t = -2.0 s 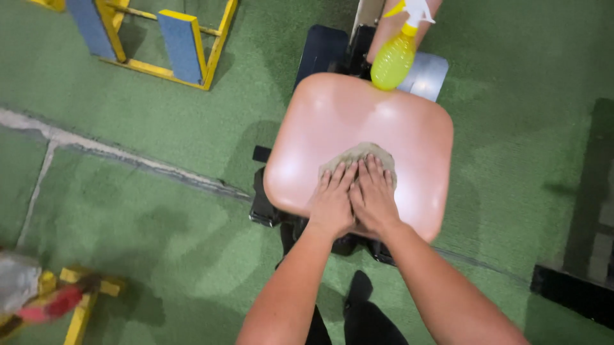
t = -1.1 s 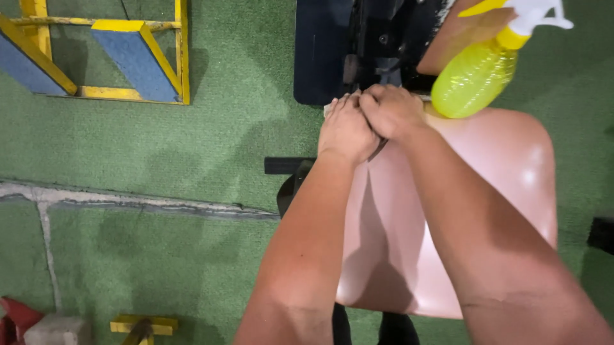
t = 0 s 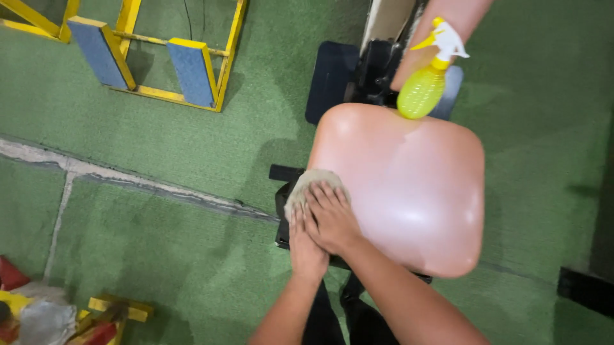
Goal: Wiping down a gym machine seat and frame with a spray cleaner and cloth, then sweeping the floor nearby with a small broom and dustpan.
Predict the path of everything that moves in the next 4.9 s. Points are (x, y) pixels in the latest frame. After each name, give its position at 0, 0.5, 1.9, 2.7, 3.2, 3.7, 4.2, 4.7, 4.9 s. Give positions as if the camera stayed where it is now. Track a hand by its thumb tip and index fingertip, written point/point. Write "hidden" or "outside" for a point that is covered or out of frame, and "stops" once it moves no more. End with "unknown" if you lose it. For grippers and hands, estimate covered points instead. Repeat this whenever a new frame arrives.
grey-beige cleaning cloth: (316, 196) (404, 202) (383, 146) (376, 126) (379, 130) (422, 157) (423, 122) (437, 151) (428, 127)
left hand: (326, 233)/(307, 203) (404, 258)/(406, 218) (354, 132)/(343, 114) (367, 134)/(353, 115) (365, 135)/(352, 117) (414, 160)/(406, 145) (420, 149)/(413, 131) (418, 155)/(412, 132) (418, 156)/(413, 135)
right hand: (306, 215)/(307, 192) (409, 221)/(408, 200) (370, 167)/(365, 146) (363, 142)/(359, 128) (361, 151)/(361, 135) (408, 176)/(406, 158) (415, 130)/(413, 116) (428, 169)/(425, 148) (416, 135)/(412, 122)

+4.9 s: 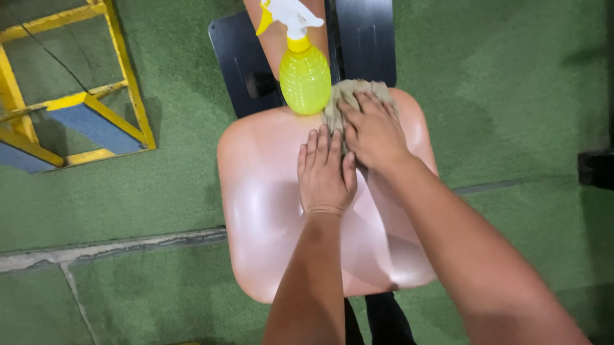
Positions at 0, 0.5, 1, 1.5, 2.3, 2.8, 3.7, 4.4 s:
grey-beige cleaning cloth: (360, 107) (383, 99) (395, 165) (370, 106) (380, 90) (440, 193) (223, 270) (359, 215)
left hand: (352, 156)/(339, 129) (353, 155)/(343, 133) (356, 151)/(346, 130) (354, 150)/(346, 128) (362, 146)/(341, 123) (367, 141)/(340, 105) (243, 290)/(218, 274) (359, 241)/(346, 215)
right hand: (346, 125)/(341, 106) (385, 99)/(381, 86) (380, 188)/(375, 156) (363, 124)/(358, 103) (376, 88)/(385, 76) (438, 206)/(455, 175) (239, 296)/(219, 274) (363, 254)/(348, 222)

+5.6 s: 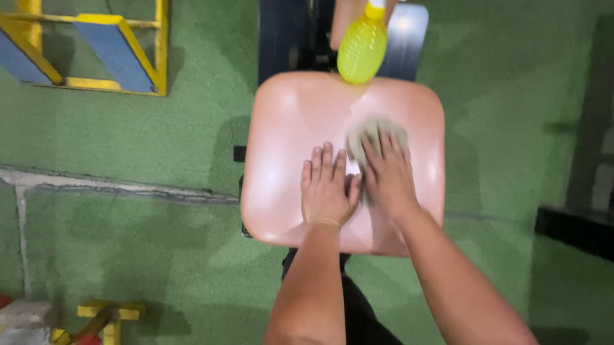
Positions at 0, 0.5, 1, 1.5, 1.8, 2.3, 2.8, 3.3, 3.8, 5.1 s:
grey-beige cleaning cloth: (378, 148) (406, 119) (353, 178) (321, 82) (303, 78) (282, 80) (254, 182) (262, 155) (306, 59) (386, 152)
left hand: (358, 177)/(342, 151) (348, 176)/(334, 151) (328, 174)/(329, 152) (315, 96)/(313, 80) (314, 93)/(291, 64) (297, 106)/(288, 79) (271, 223)/(258, 196) (284, 177)/(264, 153) (318, 72)/(306, 55) (391, 199)/(381, 164)
right hand: (367, 166)/(362, 139) (395, 131)/(396, 107) (332, 207)/(333, 176) (318, 98)/(320, 76) (301, 80)/(299, 84) (284, 102)/(278, 87) (255, 206)/(246, 189) (269, 173)/(262, 163) (311, 78)/(302, 61) (370, 171)/(370, 146)

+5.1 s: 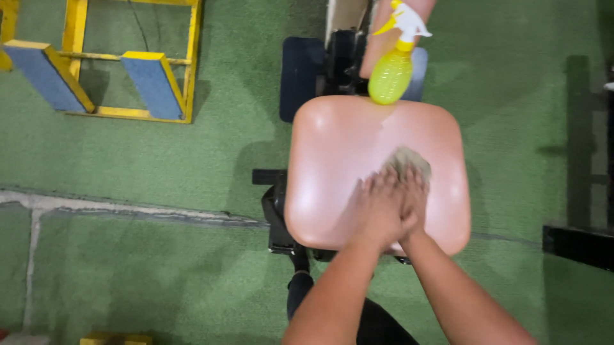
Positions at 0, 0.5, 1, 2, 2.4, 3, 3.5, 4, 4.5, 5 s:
grey-beige cleaning cloth: (406, 172) (300, 136) (272, 211) (388, 193) (362, 145) (365, 159) (326, 107) (408, 136) (380, 124) (387, 111)
left hand: (415, 214)/(401, 183) (307, 168)/(295, 145) (306, 255)/(281, 228) (393, 195)/(373, 171) (357, 159)/(344, 143) (364, 157)/(338, 128) (364, 151)/(337, 123) (362, 154)/(349, 134) (367, 156)/(356, 134) (365, 153)/(356, 132)
right hand: (390, 189)/(388, 166) (298, 150)/(295, 139) (279, 238)/(275, 228) (365, 224)/(370, 194) (352, 156)/(341, 147) (359, 184)/(352, 158) (327, 125)/(312, 109) (399, 150)/(394, 130) (370, 141)/(368, 122) (373, 121)/(374, 108)

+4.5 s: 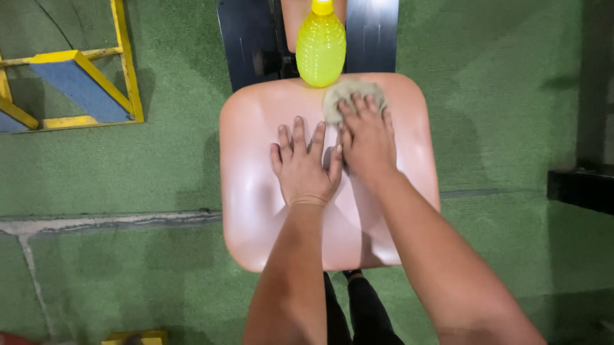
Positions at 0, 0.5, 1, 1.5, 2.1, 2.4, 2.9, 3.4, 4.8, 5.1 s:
grey-beige cleaning cloth: (354, 105) (364, 85) (396, 195) (379, 101) (378, 92) (411, 137) (413, 169) (366, 87) (389, 85) (409, 101)
left hand: (340, 151)/(324, 126) (339, 147)/(324, 123) (363, 147)/(358, 132) (384, 158)/(361, 127) (380, 158)/(362, 129) (380, 155)/(362, 128) (381, 156)/(366, 129) (375, 163)/(363, 125) (376, 147)/(364, 113) (376, 144)/(365, 112)
right hand: (345, 129)/(340, 106) (348, 102)/(349, 83) (385, 223)/(384, 194) (366, 122)/(362, 100) (373, 85)/(380, 79) (400, 151)/(421, 129) (389, 180)/(410, 153) (349, 89)/(348, 85) (377, 73)/(389, 45) (394, 113)/(417, 88)

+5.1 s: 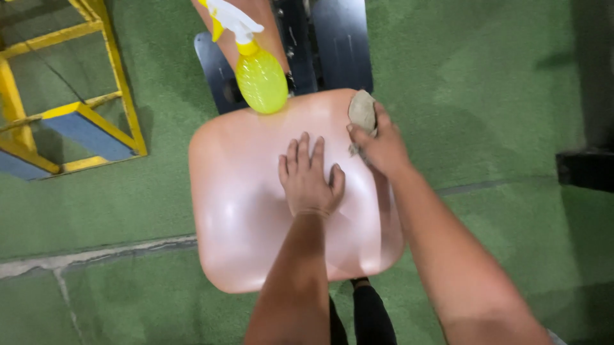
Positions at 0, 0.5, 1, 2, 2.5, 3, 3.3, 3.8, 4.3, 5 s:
grey-beige cleaning cloth: (362, 118) (397, 206) (314, 255) (192, 242) (182, 130) (239, 188) (268, 237) (272, 233) (196, 228) (139, 214)
left hand: (332, 165)/(317, 136) (373, 174)/(353, 142) (312, 277)/(324, 256) (226, 248)/(194, 232) (198, 118)/(194, 107) (255, 236)/(237, 203) (305, 291)/(276, 247) (270, 310)/(266, 263) (189, 234)/(197, 228) (133, 259)/(153, 235)
right hand: (347, 133)/(369, 104) (378, 216)/(406, 192) (267, 227)/(284, 222) (209, 272)/(195, 260) (238, 239)/(227, 228) (298, 244)/(288, 229) (308, 255)/(299, 235) (271, 257)/(271, 238) (194, 262)/(192, 242) (148, 271)/(180, 235)

